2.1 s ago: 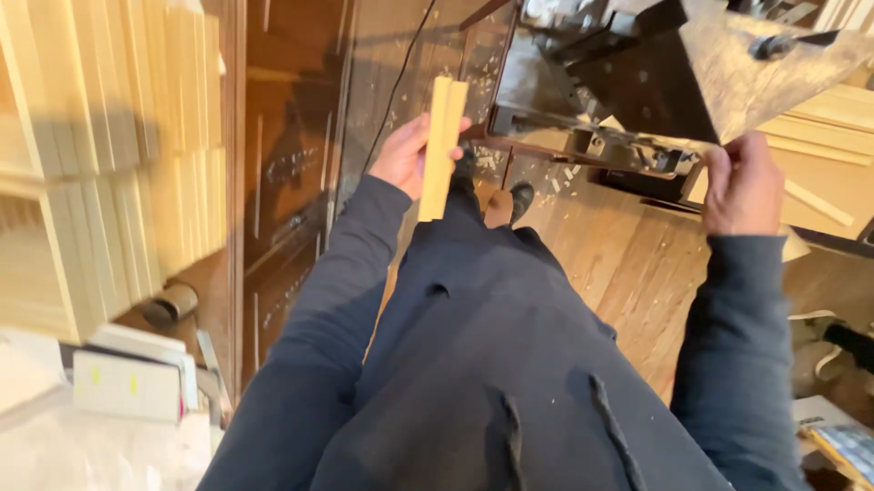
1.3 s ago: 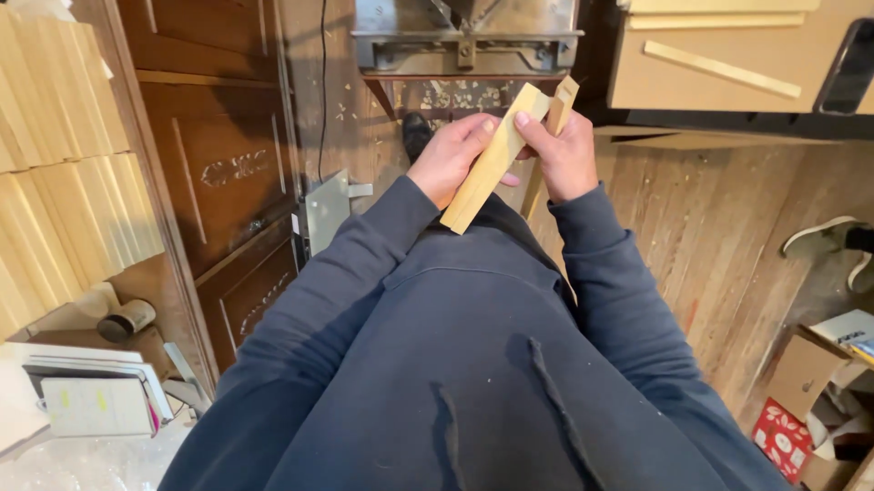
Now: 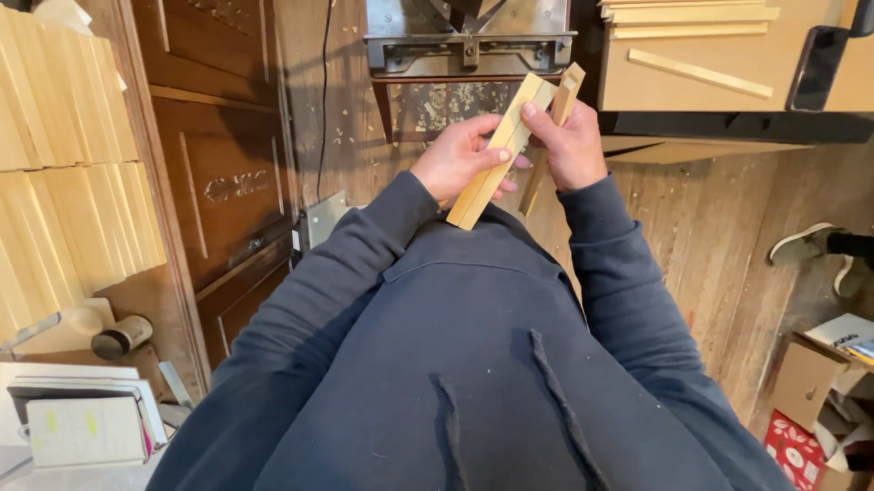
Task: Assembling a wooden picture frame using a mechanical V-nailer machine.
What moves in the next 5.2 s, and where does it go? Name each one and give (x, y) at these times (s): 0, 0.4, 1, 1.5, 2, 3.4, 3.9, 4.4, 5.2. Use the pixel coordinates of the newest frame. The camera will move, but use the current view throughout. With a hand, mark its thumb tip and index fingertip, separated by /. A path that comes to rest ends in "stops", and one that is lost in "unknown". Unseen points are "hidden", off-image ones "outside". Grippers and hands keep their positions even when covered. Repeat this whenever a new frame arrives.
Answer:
short mitered wooden strip: (494, 149) (484, 140) (461, 160) (456, 137) (475, 95) (446, 115) (463, 92) (497, 25) (444, 71)
short mitered wooden strip: (508, 155) (498, 146) (499, 134) (521, 131) (654, 93) outside hidden hidden hidden
long pale wooden strip: (548, 139) (533, 134) (549, 133) (565, 130) (638, 122) outside (668, 41) (558, 75) (514, 133)
long pale wooden strip: (554, 142) (539, 136) (556, 136) (570, 135) (642, 128) outside (674, 44) (569, 86) (531, 153)
left hand: (506, 148)/(520, 128) (494, 137)/(509, 116) (472, 157)/(490, 148) (462, 165)/(466, 157) (444, 108)/(434, 85) (459, 127)/(447, 88) (482, 96)/(478, 78) (523, 57)/(529, 24) (487, 108)/(486, 87)
right hand: (529, 106)/(523, 110) (519, 90)/(511, 94) (548, 80)/(537, 96) (582, 80)/(557, 88) (708, 60)/(668, 86) outside outside (542, 73)/(535, 95) (496, 154)/(502, 161)

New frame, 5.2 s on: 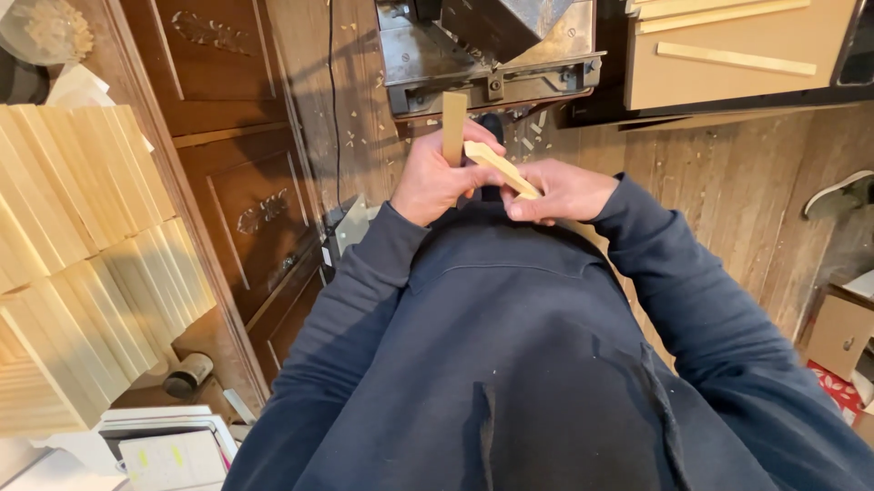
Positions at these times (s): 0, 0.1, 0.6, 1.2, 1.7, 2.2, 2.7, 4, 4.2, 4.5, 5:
short mitered wooden strip: (453, 139) (440, 142) (429, 145) (307, 143) (327, 156) (382, 161) (439, 204) (363, 210) (365, 214) (370, 213) (393, 166)
long pale wooden strip: (526, 190) (525, 188) (519, 190) (423, 146) (450, 159) (498, 150) (460, 178) (412, 203) (414, 204) (415, 205) (429, 187)
long pale wooden strip: (544, 209) (562, 223) (566, 234) (584, 132) (569, 143) (619, 124) (562, 145) (509, 181) (499, 179) (492, 185) (517, 147)
left hand: (498, 173)/(496, 152) (492, 164)/(481, 151) (477, 143)/(459, 142) (338, 115)/(341, 134) (362, 144)/(364, 144) (420, 173)/(420, 153) (431, 192)/(439, 176) (360, 217)/(360, 202) (364, 219)/(361, 206) (371, 216)/(370, 210) (394, 183)/(392, 165)
right hand: (509, 214)/(515, 214) (509, 205)/(507, 205) (506, 183)/(483, 196) (584, 133)/(561, 139) (568, 143)/(547, 147) (609, 125)/(593, 125) (552, 147)/(537, 149) (496, 186)/(488, 189) (490, 186)/(483, 187) (486, 188)/(477, 184) (506, 150)/(492, 146)

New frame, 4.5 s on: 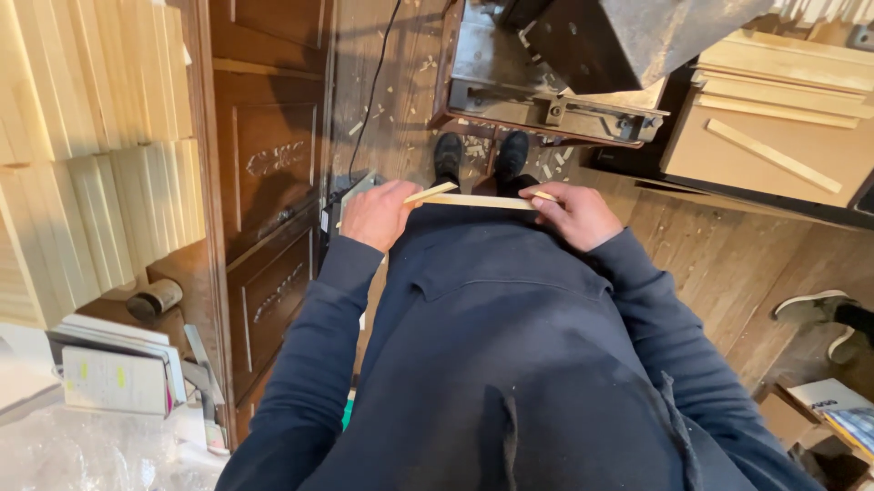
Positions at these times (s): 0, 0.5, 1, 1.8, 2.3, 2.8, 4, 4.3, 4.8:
short mitered wooden strip: (414, 198) (460, 156) (521, 185) (425, 40) (425, 28) (436, 43) (389, 40) (393, 39) (407, 44)
long pale wooden strip: (462, 199) (487, 185) (553, 180) (422, 33) (429, 29) (427, 53) (433, 53) (440, 52) (443, 53)
long pale wooden strip: (542, 196) (580, 166) (596, 157) (573, 165) (460, 69) (490, 73) (461, 66) stops
left hand: (415, 201)/(415, 194) (459, 173)/(457, 154) (518, 197)/(522, 182) (443, 43)/(455, 31) (447, 37)/(467, 20) (313, 46)/outside (347, 43)/(334, 22) (334, 38)/(318, 18) (353, 47)/(339, 32)
right hand: (537, 198)/(526, 192) (569, 166)/(554, 159) (585, 157)/(565, 149) (565, 167)/(552, 158) (466, 82)/(474, 68) (460, 74)/(461, 59) (461, 67)/(424, 30) (466, 64)/(441, 31) (459, 64)/(438, 39)

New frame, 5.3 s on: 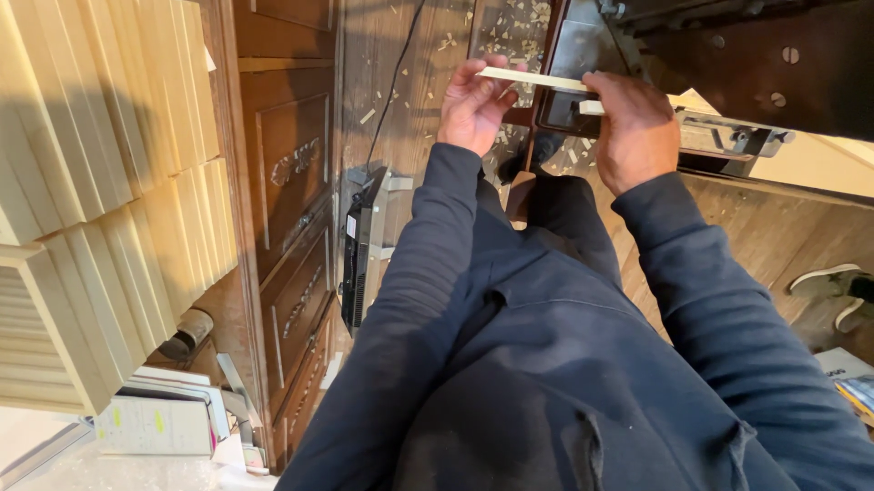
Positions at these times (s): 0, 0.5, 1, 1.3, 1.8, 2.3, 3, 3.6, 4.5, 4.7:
short mitered wooden strip: (560, 83) (562, 82) (565, 80) (584, 84) (597, 48) (596, 71) (603, 74) (609, 80) (554, 81) (526, 92)
long pale wooden strip: (579, 89) (581, 87) (586, 86) (593, 75) (605, 57) (604, 79) (610, 82) (614, 86) (607, 86) (554, 98)
long pale wooden strip: (610, 109) (611, 106) (622, 102) (623, 94) (622, 80) (620, 90) (616, 91) (616, 93) (617, 93) (611, 111)
left hand: (488, 85)/(478, 67) (485, 82)/(479, 67) (435, 68)/(427, 42) (584, 88)/(587, 69) (572, 45)/(569, 36) (574, 63)/(576, 56) (558, 83)/(579, 71) (554, 87)/(578, 71) (532, 83)/(541, 59) (404, 68)/(397, 26)
right hand: (613, 111)/(591, 79) (614, 110)/(591, 78) (620, 110)/(598, 75) (615, 100)/(602, 65) (603, 98)/(613, 76) (578, 124)/(599, 71) (580, 120)/(600, 70) (578, 119)/(587, 85) (551, 146)/(581, 74) (549, 162)/(581, 89)

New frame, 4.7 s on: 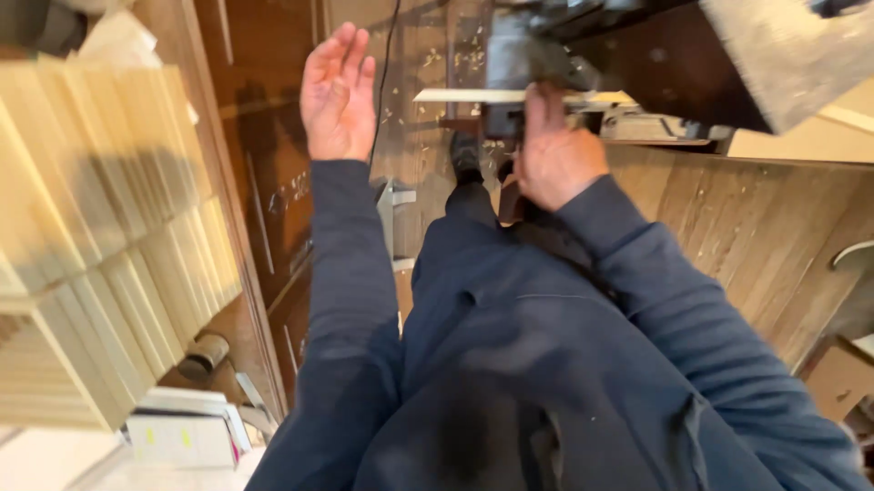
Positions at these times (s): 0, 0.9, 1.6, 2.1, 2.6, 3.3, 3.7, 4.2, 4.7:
short mitered wooden strip: (492, 95) (500, 114) (499, 105) (515, 93) (536, 87) (544, 93) (544, 93) (544, 91) (537, 87)
long pale wooden strip: (519, 98) (524, 120) (526, 110) (577, 97) (585, 92) (560, 97) (560, 97) (559, 96) (545, 92)
long pale wooden strip: (574, 105) (566, 142) (574, 132) (584, 115) (592, 98) (563, 103) (563, 103) (562, 102) hidden
left hand: (373, 87)/(364, 51) (435, 110)/(429, 95) (431, 104)/(425, 89) (461, 42)/(466, 32) (529, 93)/(533, 81) (528, 99)/(535, 82) (528, 99)/(539, 82) (526, 97)/(538, 82) (528, 88)/(538, 75)
right hand: (521, 158)/(543, 87) (511, 179)/(529, 116) (514, 174)/(531, 107) (531, 159)/(547, 86) (538, 158)/(556, 82) (706, 88)/(743, 59) (711, 74)/(743, 57) (689, 136)/(709, 133) (706, 81)/(720, 89)

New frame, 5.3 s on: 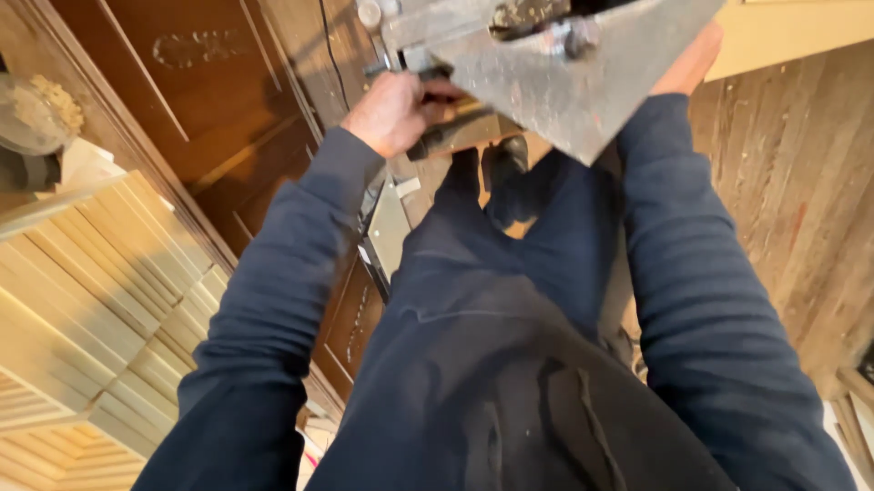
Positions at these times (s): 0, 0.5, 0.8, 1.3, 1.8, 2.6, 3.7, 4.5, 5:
short mitered wooden strip: (460, 105) (464, 102) (468, 102) (469, 98) (466, 99) (457, 96) (432, 131) stops
long pale wooden strip: (470, 108) (475, 105) (482, 105) (485, 98) (483, 100) (473, 94) (449, 131) stops
long pale wooden strip: hidden (479, 109) (484, 110) (489, 103) (487, 105) (477, 99) (443, 137) (455, 129) (456, 131)
left hand: (444, 111)/(453, 91) (445, 115)/(455, 94) (449, 113)/(456, 90) (451, 111)/(460, 91) (447, 111)/(456, 90) (443, 111)/(449, 92) (411, 137)/(457, 102) (414, 144)/(426, 117) (414, 144)/(421, 121)
right hand: (637, 4)/(649, 24) (633, 8)/(636, 22) (637, 11)/(640, 23) (634, 11)/(641, 19) (631, 12)/(636, 28) (620, 6)/(629, 30) (616, 44)/(626, 29) (621, 40)/(644, 7) (590, 82)/(603, 64)

